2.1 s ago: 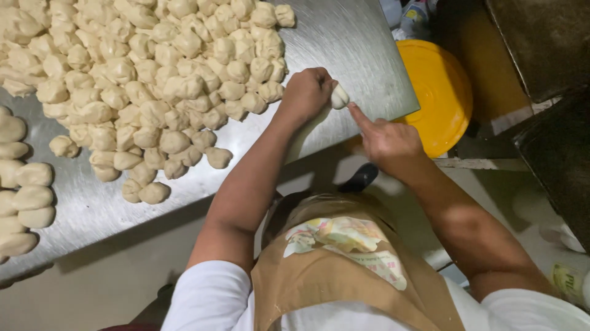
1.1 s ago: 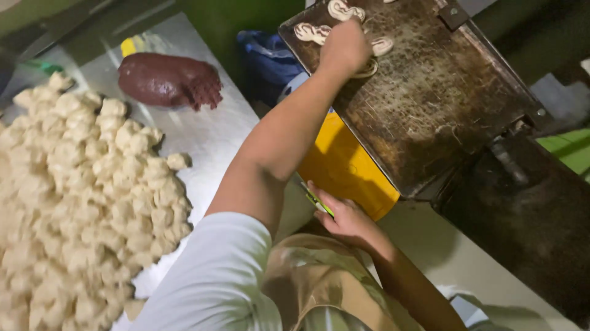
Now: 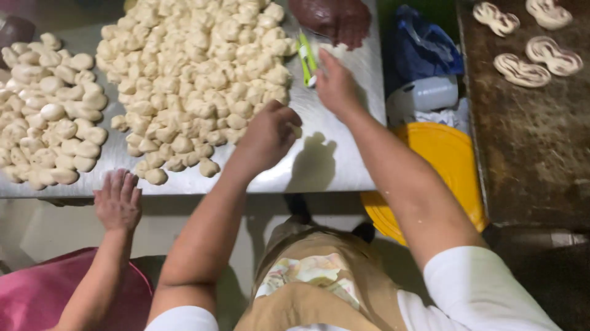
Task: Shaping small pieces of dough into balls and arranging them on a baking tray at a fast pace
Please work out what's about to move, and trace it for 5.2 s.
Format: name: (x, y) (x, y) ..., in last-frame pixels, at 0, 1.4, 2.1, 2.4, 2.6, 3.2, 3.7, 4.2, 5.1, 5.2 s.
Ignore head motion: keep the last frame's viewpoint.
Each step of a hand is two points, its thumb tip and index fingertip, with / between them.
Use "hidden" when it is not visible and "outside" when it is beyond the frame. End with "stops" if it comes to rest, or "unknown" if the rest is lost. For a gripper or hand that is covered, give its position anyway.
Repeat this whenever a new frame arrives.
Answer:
green utility knife: (307, 59) (310, 54) (310, 54) (310, 54) (310, 54) (310, 54) (310, 54) (310, 54) (302, 45) (304, 57)
small dough piece: (294, 131) (331, 147) (320, 151) (313, 149) (317, 152) (321, 148) (304, 146) (321, 153) (309, 169) (308, 169)
left hand: (291, 132)/(300, 126) (327, 154)/(330, 133) (313, 189)/(317, 156) (298, 200)/(304, 160) (296, 223)/(304, 181) (312, 210)/(333, 167) (279, 157)/(289, 144) (315, 160)/(311, 144) (296, 176)/(297, 154) (294, 173)/(297, 156)
right hand: (318, 72)/(320, 50) (329, 162)/(341, 129) (302, 186)/(319, 156) (308, 172)/(321, 149) (316, 185)/(330, 167) (312, 128)/(336, 121) (309, 134)/(332, 103) (316, 161)/(327, 152) (299, 72)/(299, 58) (310, 78)/(308, 59)

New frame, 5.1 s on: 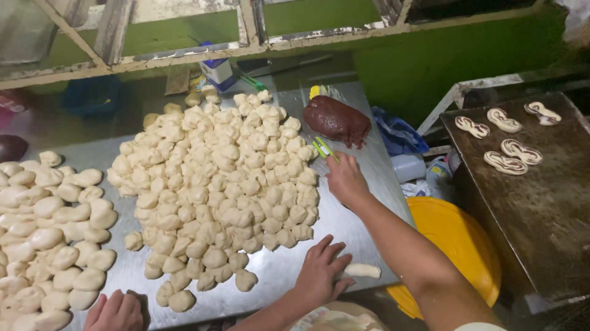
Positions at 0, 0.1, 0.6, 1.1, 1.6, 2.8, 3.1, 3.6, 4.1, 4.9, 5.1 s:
green utility knife: (324, 150) (328, 160) (415, 240) (405, 264) hidden (489, 308) (474, 283) (371, 187) (327, 155) stops
small dough piece: (361, 270) (363, 271) (365, 254) (362, 234) (368, 242) (562, 148) stops
small dough piece: hidden hidden hidden hidden hidden hidden hidden hidden (341, 208) (374, 243) (375, 230)
pinch of dark red paste: hidden hidden hidden hidden hidden hidden hidden hidden hidden (389, 192) (404, 209)
left hand: (354, 281)/(350, 257) (353, 278)/(354, 260) (369, 272)/(366, 266) (361, 227)/(356, 220) (361, 231)/(361, 233) (527, 143)/(516, 146) (499, 148)/(494, 142) (273, 112)/(272, 112) (331, 206)/(340, 191) (384, 273)/(378, 248) (382, 236)/(375, 228)
right hand: (328, 174)/(328, 163) (342, 180)/(337, 164) (423, 255)/(408, 235) (413, 291)/(417, 257) (387, 296)/(380, 265) (494, 312)/(491, 307) (481, 293)/(475, 269) (369, 186)/(369, 170) (365, 121)/(373, 114) (386, 198)/(389, 193) (402, 216)/(406, 212)

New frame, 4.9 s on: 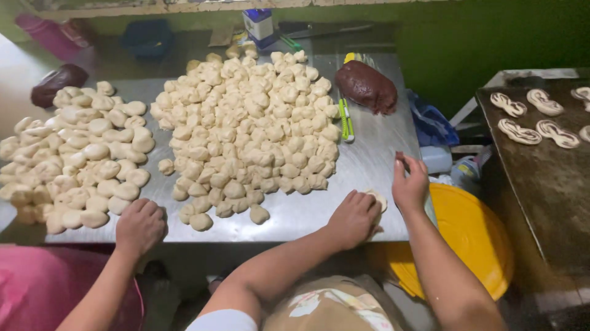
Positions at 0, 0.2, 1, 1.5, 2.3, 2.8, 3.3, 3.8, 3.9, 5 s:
small dough piece: (376, 201) (379, 192) (375, 199) (374, 202) (364, 210) (367, 198) (370, 188) (369, 210) (371, 210) (361, 214)
pinch of dark red paste: (399, 156) (412, 175) (370, 194) hidden hidden hidden hidden hidden hidden hidden
left hand: (381, 230)/(379, 206) (386, 198)/(380, 190) (372, 204)/(367, 184) (367, 214)/(369, 204) (361, 259)/(357, 222) (373, 261)/(372, 225) (363, 246)/(381, 232) (361, 216)/(367, 190) (365, 212)/(368, 192) (353, 232)/(350, 204)
right hand: (396, 161)/(400, 157) (409, 181)/(414, 178) (372, 202)/(375, 192) (390, 210)/(388, 203) (363, 234)/(370, 210) (356, 194)/(370, 197) (370, 129)/(398, 118) (370, 226)/(378, 205) (374, 219)/(381, 206) (340, 118)/(349, 102)

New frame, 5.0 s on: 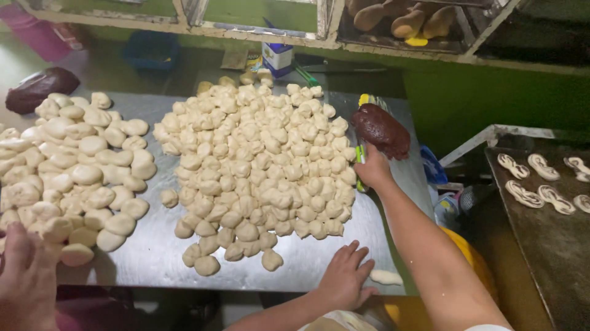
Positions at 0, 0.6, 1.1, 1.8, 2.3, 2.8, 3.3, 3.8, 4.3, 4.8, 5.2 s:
green utility knife: (360, 165) (425, 246) (440, 276) (462, 318) outside (456, 329) (406, 230) (335, 137) stops
small dough piece: (385, 277) (398, 267) (399, 264) (394, 272) (402, 259) (565, 239) (536, 232) stops
small dough piece: hidden hidden hidden hidden hidden hidden hidden (359, 219) (382, 242) (375, 248) (375, 243)
pinch of dark red paste: hidden hidden hidden hidden hidden hidden hidden hidden (392, 157) (390, 219) hidden
left hand: (376, 296)/(374, 264) (387, 276)/(387, 267) (393, 250)/(384, 239) (396, 258)/(389, 258) (398, 263)/(396, 257) (535, 226)/(537, 211) (346, 153)/(344, 153) (367, 216)/(365, 202) (409, 287)/(391, 249) (379, 287)/(376, 264) (375, 251)/(374, 239)
right hand: (359, 166)/(367, 149) (420, 240)/(420, 228) (439, 293)/(450, 259) (403, 323)/(399, 281) outside/(461, 319) outside/(463, 316) (401, 227)/(408, 206) (395, 138)/(403, 130) (388, 158)/(390, 158) (387, 230)/(393, 215) (378, 252)/(383, 240)

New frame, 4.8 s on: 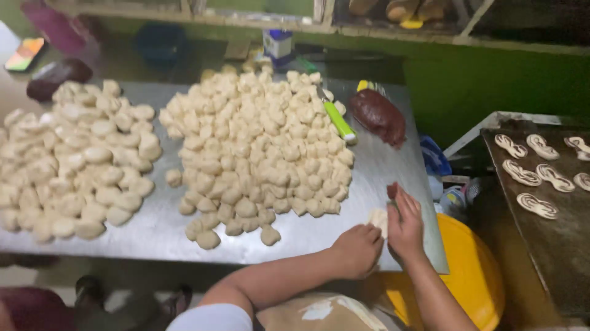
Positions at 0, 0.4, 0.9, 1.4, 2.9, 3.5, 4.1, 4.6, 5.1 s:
left hand: (383, 257)/(380, 237) (380, 226)/(378, 215) (380, 241)/(383, 229) (380, 237)/(372, 217) (363, 239)/(364, 209) (385, 235)/(372, 206) (341, 236)/(342, 220) (342, 242)/(348, 231) (375, 238)/(369, 227)
right hand: (390, 201)/(395, 187) (382, 225)/(386, 215) (390, 243)/(385, 227) (381, 221)/(395, 194) (369, 213)/(380, 187) (391, 242)/(388, 220) (353, 188)/(372, 159) (362, 186)/(381, 162) (357, 134)/(358, 126)

